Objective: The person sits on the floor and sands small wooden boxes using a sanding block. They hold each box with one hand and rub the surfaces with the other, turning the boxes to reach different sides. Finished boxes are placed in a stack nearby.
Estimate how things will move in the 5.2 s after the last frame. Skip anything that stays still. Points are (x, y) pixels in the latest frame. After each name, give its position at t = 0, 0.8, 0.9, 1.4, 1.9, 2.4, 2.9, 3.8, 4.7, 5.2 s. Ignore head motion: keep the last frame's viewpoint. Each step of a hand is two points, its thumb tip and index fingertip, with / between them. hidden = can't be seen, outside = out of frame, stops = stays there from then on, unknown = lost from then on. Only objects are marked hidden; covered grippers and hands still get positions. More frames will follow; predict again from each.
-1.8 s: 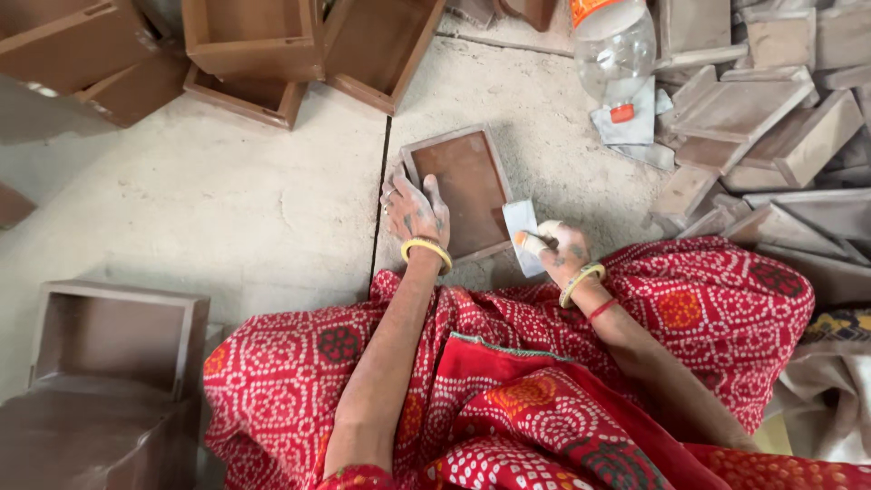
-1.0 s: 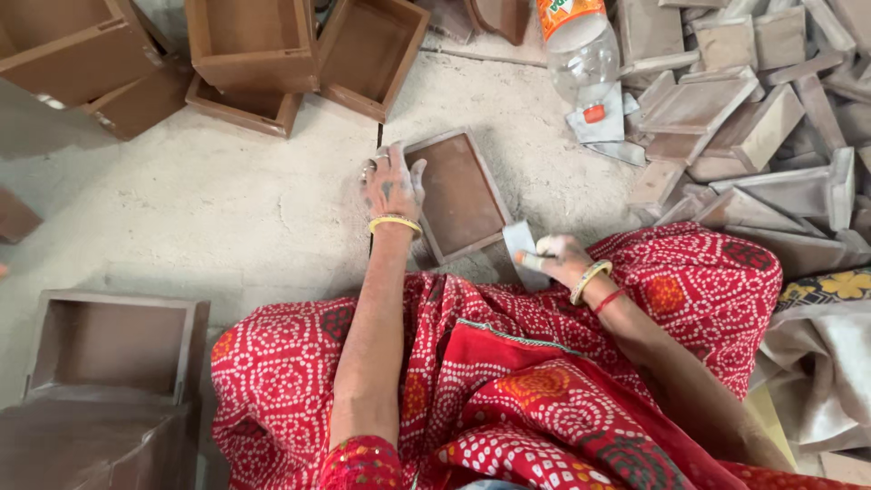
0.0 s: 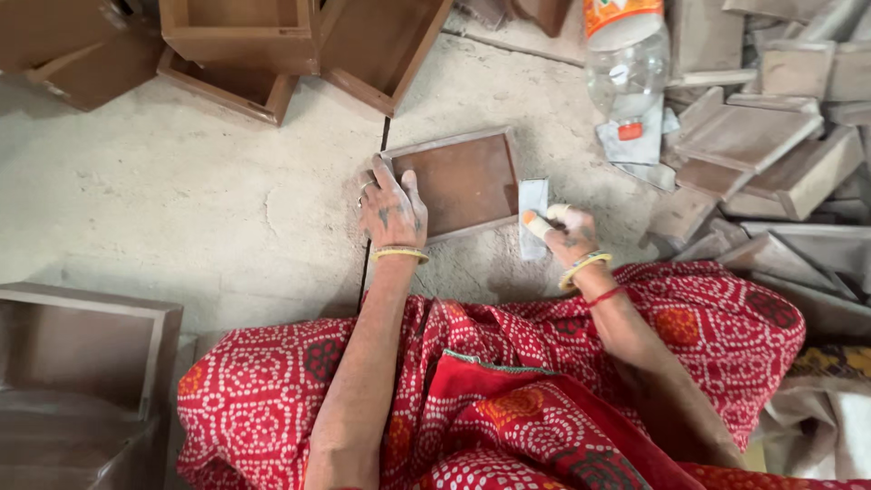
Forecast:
shallow brown wooden box: (453, 184) (456, 187) (454, 186) (454, 183) (451, 173) (444, 176) (423, 215) (449, 211) (458, 210) (459, 212)
folded pale sandpaper block: (533, 218) (517, 158) (508, 126) (507, 122) (518, 241) (487, 242) (500, 241) (536, 215) (520, 168) (529, 199)
left hand: (409, 176)/(373, 157) (403, 176)/(374, 156) (403, 176)/(375, 155) (404, 169)/(375, 151) (396, 154)/(368, 130) (397, 147)/(372, 122) (384, 177)/(350, 148) (441, 180)/(394, 142) (457, 182)/(407, 145) (462, 185)/(415, 145)
right hand: (530, 219)/(540, 222) (515, 156)/(525, 160) (511, 138)/(519, 141) (510, 123)/(514, 123) (516, 242)/(524, 239) (482, 244)/(499, 238) (499, 243)/(503, 241) (509, 217)/(518, 214) (496, 187)/(499, 170) (493, 198)/(496, 178)

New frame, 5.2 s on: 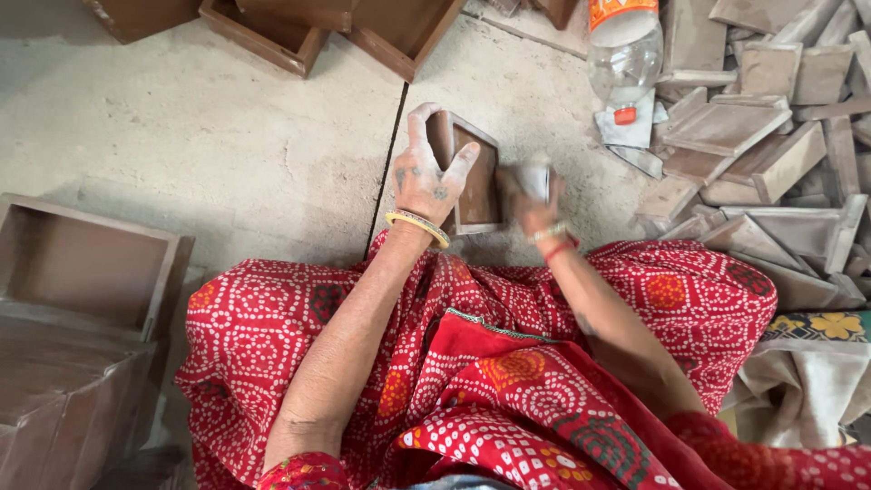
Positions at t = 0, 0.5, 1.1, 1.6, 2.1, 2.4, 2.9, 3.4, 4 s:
folded pale sandpaper block: (528, 181) (557, 201) (508, 214) (517, 208) (528, 183) (543, 177) (538, 181) (532, 149) (531, 158)
left hand: (472, 148)/(431, 107) (460, 143)/(420, 104) (448, 142)/(407, 103) (444, 141)/(403, 103) (447, 142)/(402, 106) (455, 135)/(421, 95) (464, 137)/(439, 96) (464, 140)/(439, 100) (459, 148)/(446, 99)
right hand: (494, 178)/(498, 159) (526, 195)/(531, 188) (510, 235)/(508, 188) (518, 209)/(530, 181) (514, 195)/(572, 162) (519, 185)/(533, 176) (508, 183)/(513, 180) (499, 155)/(501, 155) (500, 166)/(498, 164)

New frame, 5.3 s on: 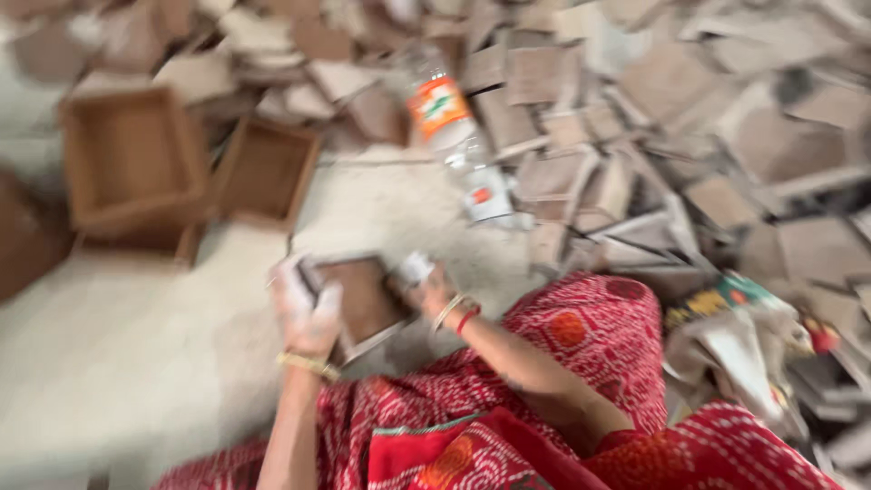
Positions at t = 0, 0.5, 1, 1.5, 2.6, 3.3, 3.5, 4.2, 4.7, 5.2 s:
shallow brown wooden box: (357, 302) (352, 306) (381, 279) (366, 295) (369, 293) (377, 322) (370, 308) (374, 311) (375, 313) (368, 312)
folded pale sandpaper block: (414, 268) (407, 273) (437, 249) (433, 263) (446, 293) (447, 287) (447, 289) (420, 276) (414, 264) (435, 302)
left hand: (330, 287)/(304, 258) (328, 289)/(300, 274) (365, 267)/(332, 248) (350, 281)/(312, 260) (348, 274)/(309, 259) (372, 299)/(321, 281) (360, 293)/(301, 273) (360, 275)/(323, 250) (361, 280)/(323, 252) (348, 281)/(310, 257)
right hand: (385, 284)/(394, 269) (382, 284)/(395, 268) (417, 267)/(423, 266) (412, 274)/(400, 264) (408, 298)/(418, 301) (414, 294)/(422, 292) (416, 300)/(424, 296) (392, 286)/(384, 278) (394, 280)/(373, 271) (404, 308)/(405, 304)

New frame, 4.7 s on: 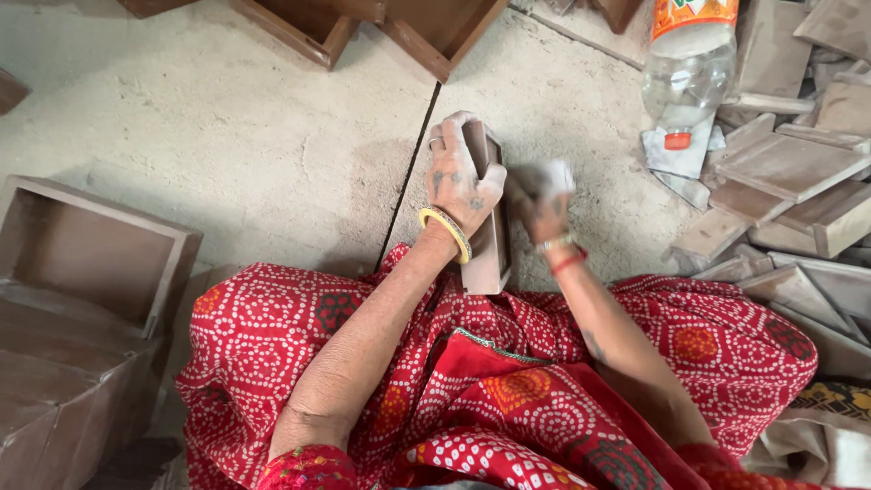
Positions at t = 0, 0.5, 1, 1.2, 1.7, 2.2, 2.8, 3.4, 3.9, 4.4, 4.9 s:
shallow brown wooden box: (486, 211) (477, 205) (475, 205) (476, 204) (480, 201) (478, 201) (485, 204) (479, 201) (485, 208) (487, 205) (473, 198)
folded pale sandpaper block: (544, 178) (541, 227) (537, 154) (542, 154) (551, 248) (542, 169) (554, 189) (548, 233) (540, 154) (553, 206) (539, 233)
left hand: (489, 168)/(466, 118) (473, 162)/(449, 116) (469, 167)/(443, 120) (468, 167)/(442, 121) (474, 163)/(448, 115) (473, 163)/(445, 114) (480, 165)/(461, 117) (476, 160)/(451, 117) (484, 164)/(461, 116) (490, 166)/(467, 120) (476, 151)/(444, 113)
right hand: (513, 183)/(498, 163) (507, 217)/(508, 213) (504, 165)/(505, 159) (500, 149)/(510, 156) (521, 236)/(515, 225) (508, 173)/(517, 170) (515, 182)/(515, 179) (515, 223)/(516, 218) (506, 150)/(506, 148) (527, 201)/(514, 186) (505, 219)/(510, 219)

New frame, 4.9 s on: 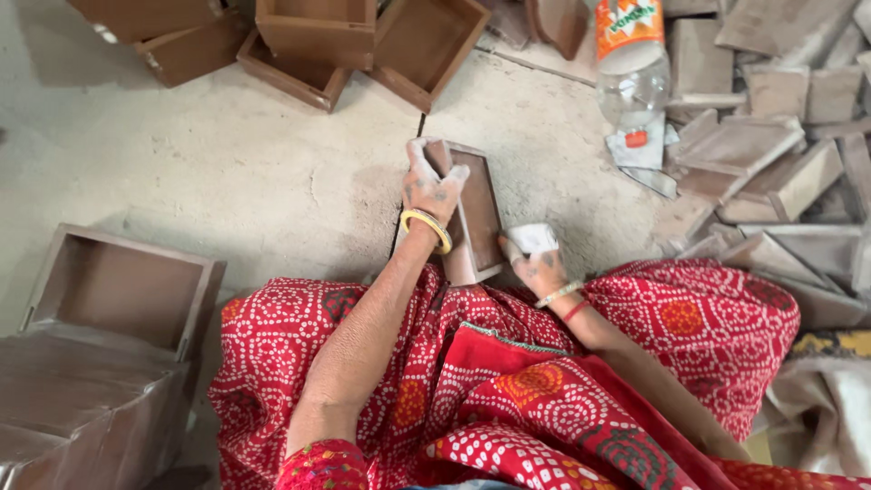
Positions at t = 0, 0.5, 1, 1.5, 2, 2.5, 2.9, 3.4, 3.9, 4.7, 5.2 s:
shallow brown wooden box: (465, 212) (458, 167) (462, 197) (473, 197) (481, 198) (482, 197) (480, 196) (488, 194) (486, 194) stops
folded pale sandpaper block: (531, 240) (571, 230) (551, 236) (549, 231) (538, 187) (541, 184) (552, 222) (537, 180) (536, 177) (542, 208) (535, 179)
left hand: (463, 170)/(431, 142) (433, 162)/(410, 166) (455, 166)/(422, 129) (479, 170)/(443, 135) (493, 168)/(455, 131) (487, 168)/(449, 132) (484, 169)/(446, 133) (492, 170)/(460, 127) (484, 169)/(452, 127) (473, 182)/(444, 137) (479, 180)/(448, 137)
right hand: (498, 231)/(502, 232) (539, 218)/(537, 219) (513, 232)/(514, 237) (511, 239)/(515, 243) (511, 198)/(507, 188) (512, 190)/(511, 191) (519, 231)/(520, 229) (512, 191)/(511, 185) (507, 190)/(507, 186) (514, 217)/(505, 196) (512, 196)/(514, 182)

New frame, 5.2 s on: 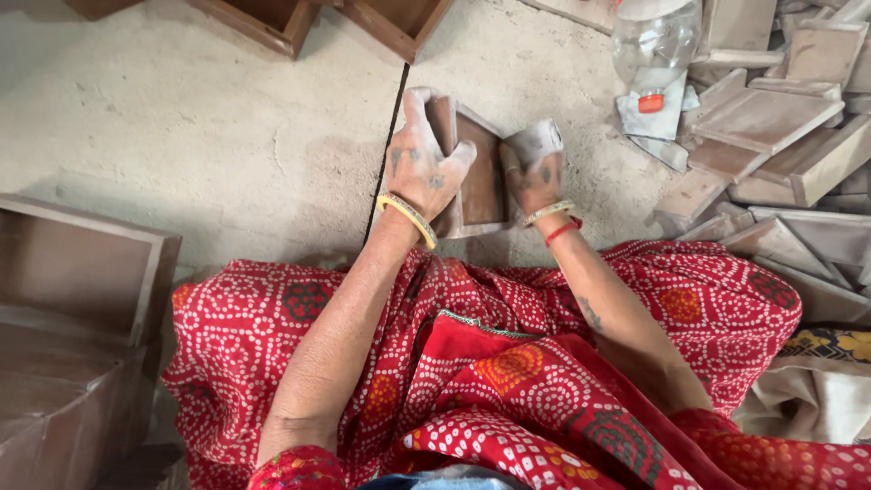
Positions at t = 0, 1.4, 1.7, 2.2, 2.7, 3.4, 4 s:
shallow brown wooden box: (471, 169) (460, 170) (454, 133) (448, 149) (470, 169) (473, 176) (472, 164)
folded pale sandpaper block: (533, 142) (530, 179) (582, 195) (536, 198) (528, 194) (527, 118) (528, 216)
left hand: (469, 147)/(435, 95) (448, 139)/(411, 97) (445, 144)/(408, 113) (454, 147)/(410, 93) (475, 151)/(448, 76) (477, 154)/(455, 79) (476, 142)/(451, 71)
right hand: (506, 160)/(509, 143) (500, 173)/(502, 170) (538, 181)/(536, 183) (494, 201)/(494, 204) (494, 193)/(494, 190) (496, 133)/(495, 111) (499, 218)/(497, 213)

